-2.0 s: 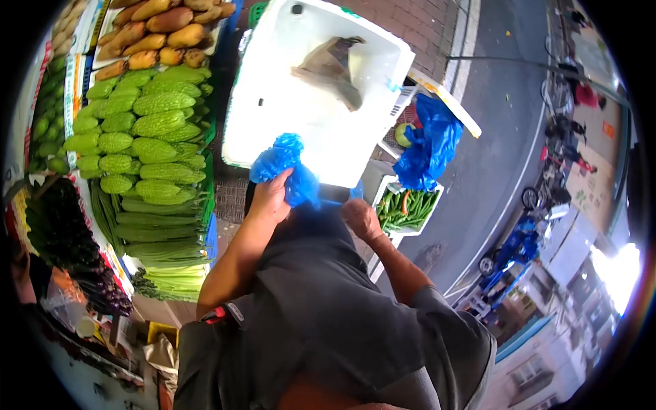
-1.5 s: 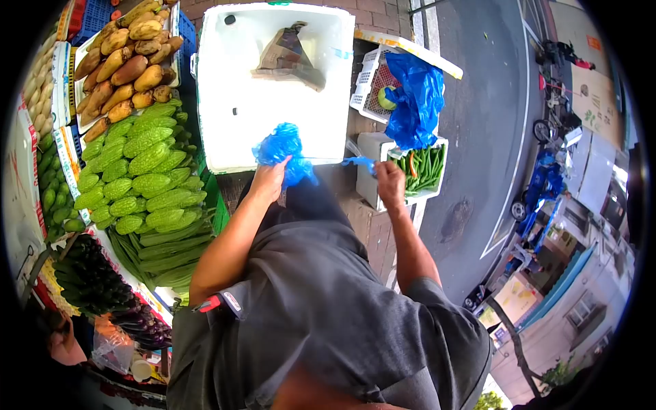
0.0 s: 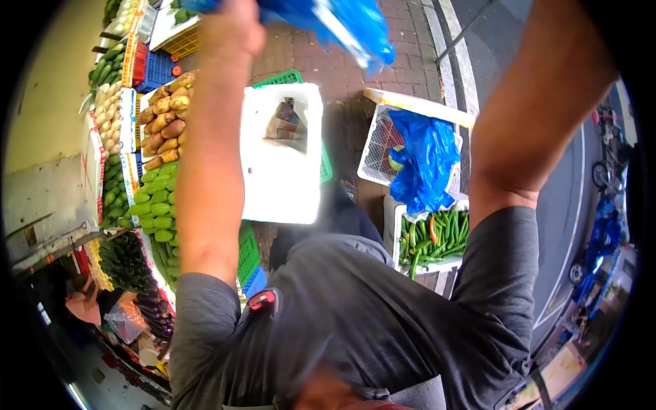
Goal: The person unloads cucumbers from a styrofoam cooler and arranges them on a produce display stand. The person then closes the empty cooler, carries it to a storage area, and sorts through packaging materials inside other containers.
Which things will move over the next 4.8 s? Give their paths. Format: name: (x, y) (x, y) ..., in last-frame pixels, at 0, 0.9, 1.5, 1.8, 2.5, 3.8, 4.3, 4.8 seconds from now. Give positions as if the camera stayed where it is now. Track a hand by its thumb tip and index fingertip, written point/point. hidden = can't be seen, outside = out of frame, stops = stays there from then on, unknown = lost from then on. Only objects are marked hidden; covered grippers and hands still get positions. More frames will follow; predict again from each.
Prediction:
white styrofoam cooler box: (281, 152) (281, 152) (276, 150) (274, 152) (260, 146) (263, 141) (282, 136) (294, 134)
small crumpled blue plastic bag: (318, 20) (227, 199) (218, 185) (228, 177) (260, 158) (309, 159) (347, 145) (363, 142)
large blue plastic sheet: (423, 161) (423, 161) (423, 161) (423, 161) (419, 149) (398, 139) (394, 145) (394, 145)
crumpled wet newspaper: (286, 123) (286, 123) (286, 123) (286, 123) (277, 121) (270, 110) hidden hidden
clear plastic bottle: (240, 114) (240, 114) (240, 114) (240, 114) (238, 112) (241, 106) (261, 99) hidden
left hand: outside (227, 205)/(232, 202) (222, 181)/(220, 188) (223, 177)/(221, 185) (239, 149)/(231, 150) (325, 131)/(311, 123) (361, 131)/(346, 120) (370, 129)/(357, 116)

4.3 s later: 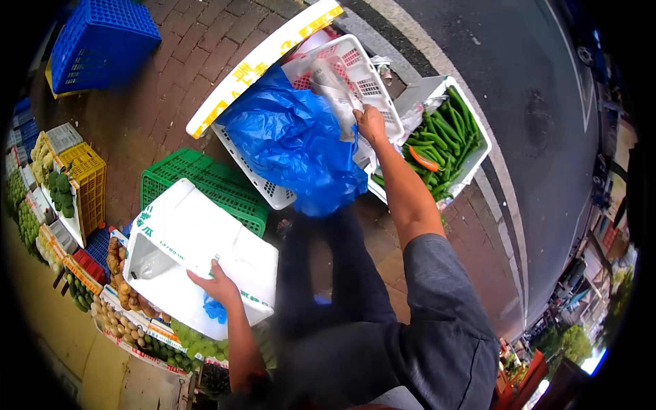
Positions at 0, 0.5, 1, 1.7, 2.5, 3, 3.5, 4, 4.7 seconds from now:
white styrofoam cooler box: (200, 256) (207, 233) (210, 218) (173, 304) (170, 353) (169, 315) (174, 312) (176, 339) (173, 321)
small crumpled blue plastic bag: (214, 307) (220, 290) (205, 309) (187, 332) (187, 376) (189, 346) (188, 341) (196, 367) (187, 352)
large blue plastic sheet: (292, 143) (292, 143) (292, 143) (292, 143) (292, 143) (292, 163) (307, 179) stops
newspaper-wrapped bottle: (336, 94) (343, 79) (383, 48) (441, 88) (155, 339) (152, 309) (154, 304) (163, 315) (160, 305)
crumpled wet newspaper: hidden hidden hidden (178, 251) (178, 250) (172, 242) (177, 236) (183, 231) (188, 229)
clear plastic bottle: hidden hidden hidden hidden (218, 284) (220, 279) (222, 274) (224, 269) (224, 269)
clear plastic bottle: (152, 266) hidden hidden (158, 269) (158, 283) (152, 276) (157, 273) (161, 270) (161, 268)
left hand: (212, 263)/(189, 269) (217, 247)/(190, 256) (219, 237)/(192, 246) (208, 285)/(180, 293) (209, 358)/(208, 351) (206, 308)/(197, 301) (206, 302)/(199, 302) (206, 331)/(200, 325) (205, 316)/(198, 312)
right hand: (353, 112)/(363, 110) (356, 105)/(361, 100) (386, 56)/(387, 59) (422, 139)/(430, 116) (183, 361)/(173, 346) (282, 231)/(301, 204) (241, 84)/(253, 89) (220, 305)/(224, 298) (198, 202)/(168, 174)

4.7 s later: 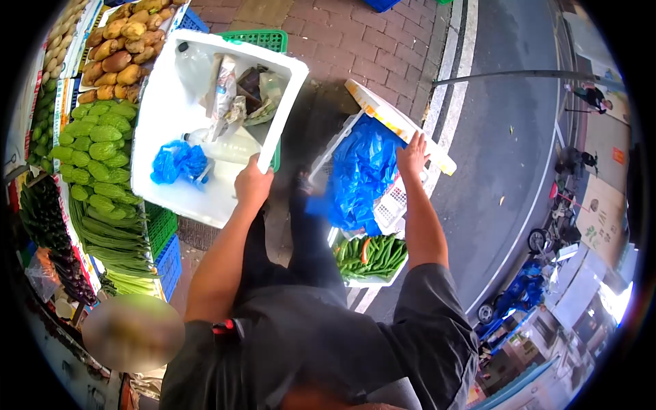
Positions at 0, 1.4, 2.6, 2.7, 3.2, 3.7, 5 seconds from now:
white styrofoam cooler box: (217, 125) (183, 175) (113, 231) (113, 231) (175, 204) (199, 193) (211, 308)
styrofoam lid with orange tape: (400, 125) (386, 11) (231, 79) (202, 79) (134, 86) (146, 95) (183, 70)
small crumpled blue plastic bag: (179, 163) (148, 231) (98, 243) (98, 243) (118, 227) hidden hidden
newspaper-wrapped bottle: (222, 97) (187, 146) hidden hidden hidden hidden hidden
crumpled wet newspaper: (258, 94) (226, 144) hidden hidden hidden hidden hidden
clear plastic bottle: (217, 146) (188, 201) hidden hidden hidden hidden hidden
clear plastic bottle: (193, 70) (156, 124) hidden hidden hidden hidden hidden
left hand: (270, 169)/(260, 156) (231, 217)/(218, 206) (132, 247)/(126, 229) (141, 253)/(130, 234) (142, 231)/(132, 229) (144, 214)/(140, 213) (171, 284)/(168, 281)
right hand: (400, 149)/(419, 132) (420, 173)/(456, 147) (270, 193)/(292, 185) (259, 164)/(277, 157) (178, 64)/(197, 43) (231, 64)/(236, 62) (251, 228)/(259, 199)

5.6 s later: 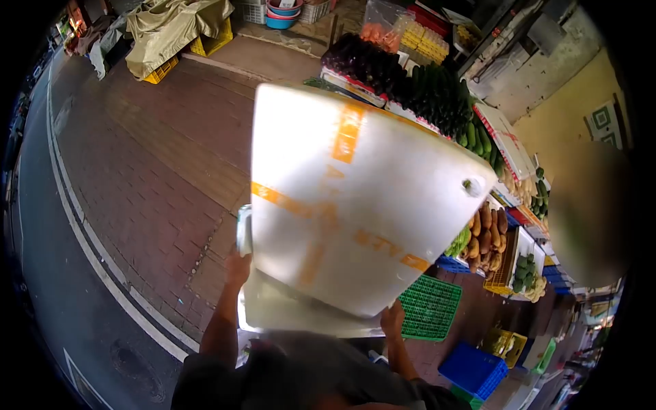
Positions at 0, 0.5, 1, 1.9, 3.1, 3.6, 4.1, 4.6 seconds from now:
white styrofoam cooler box: (302, 307) (160, 228) (164, 192) (207, 8) outside outside outside outside
styrofoam lid with orange tape: (354, 200) (138, 136) (113, 131) outside outside outside outside outside
left hand: (249, 253)/(239, 244) (118, 245)/(111, 246) (127, 223)/(122, 227) (183, 4)/(178, 7) outside outside outside outside
right hand: (385, 304)/(391, 296) (239, 171)/(244, 162) (208, 123)/(206, 121) outside outside outside outside outside

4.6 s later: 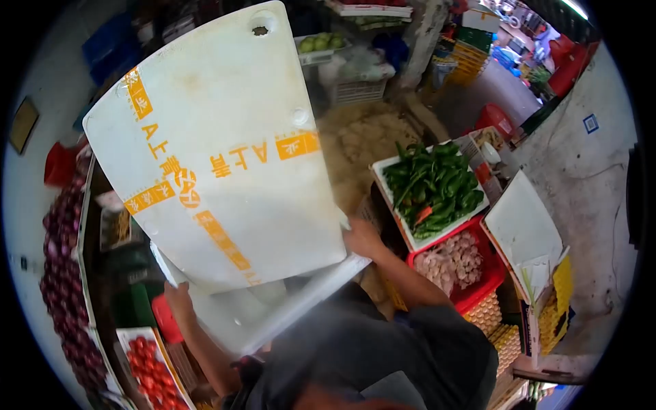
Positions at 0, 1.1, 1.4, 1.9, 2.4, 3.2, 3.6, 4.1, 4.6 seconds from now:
white styrofoam cooler box: (256, 299) (348, 54) (376, 50) (419, 37) (445, 29) (481, 44) (488, 48) (500, 51) (506, 51)
styrofoam lid with orange tape: (220, 159) (406, 25) (432, 36) (457, 32) (477, 29) (498, 47) (507, 50) (519, 54) (518, 52)
left hand: (188, 283)/(183, 273) (347, 32)/(342, 31) (377, 31)/(375, 29) (413, 22)/(411, 22) (440, 19)/(439, 20) (472, 32)/(470, 32) (482, 37)/(481, 37) (498, 44)/(497, 44) (500, 41)/(499, 41)
right hand: (345, 230)/(344, 223) (415, 73)/(418, 78) (432, 79)/(434, 83) (456, 58)/(458, 62) (474, 45)/(475, 49) (501, 64)/(501, 66) (508, 66)/(509, 69) (520, 67)/(520, 69) (522, 67)/(522, 68)

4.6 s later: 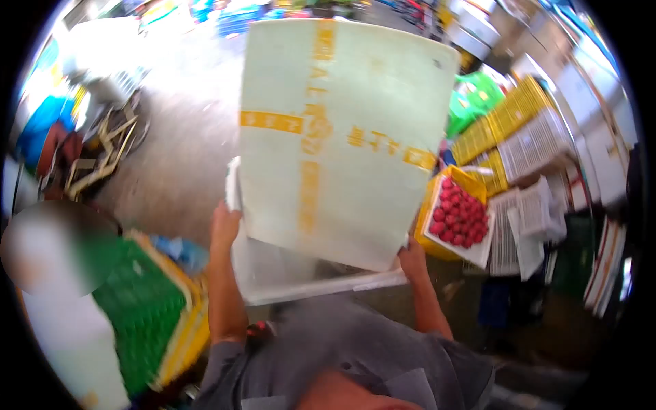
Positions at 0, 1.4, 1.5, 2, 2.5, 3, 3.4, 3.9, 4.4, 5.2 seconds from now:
white styrofoam cooler box: (302, 272) (354, 89) (355, 85) (351, 84) (364, 102) (380, 81) (379, 83) (380, 88) (384, 75) (375, 64)
styrofoam lid with orange tape: (340, 138) (392, 62) (395, 63) (383, 67) (399, 51) (474, 46) (465, 54) (441, 69) (431, 75) (433, 72)
newspaper-wrapped bottle: hidden hidden hidden hidden hidden (391, 83) (390, 86) (391, 91) (394, 78) (386, 67)
crumpled wet newspaper: hidden hidden hidden hidden hidden (395, 91) (395, 94) (396, 98) (399, 86) (394, 75)
clear plastic bottle: hidden hidden hidden hidden hidden (400, 77) (401, 79) (402, 84) (406, 71) (398, 58)
left hand: (236, 211)/(232, 204) (337, 64)/(334, 63) (341, 60)/(337, 59) (331, 67)/(326, 66) (341, 70)/(335, 69) (349, 68)/(338, 63) (345, 73)/(335, 70) (349, 80)/(338, 78) (363, 87)/(358, 77) (371, 80)/(371, 82)
right hand: (400, 247)/(399, 240) (410, 107)/(412, 113) (410, 111)/(413, 116) (407, 98)/(411, 102) (424, 74)/(431, 74) (486, 57)/(492, 63) (471, 68)/(478, 72) (450, 76)/(461, 79) (440, 81)/(449, 81) (442, 76)/(453, 78)

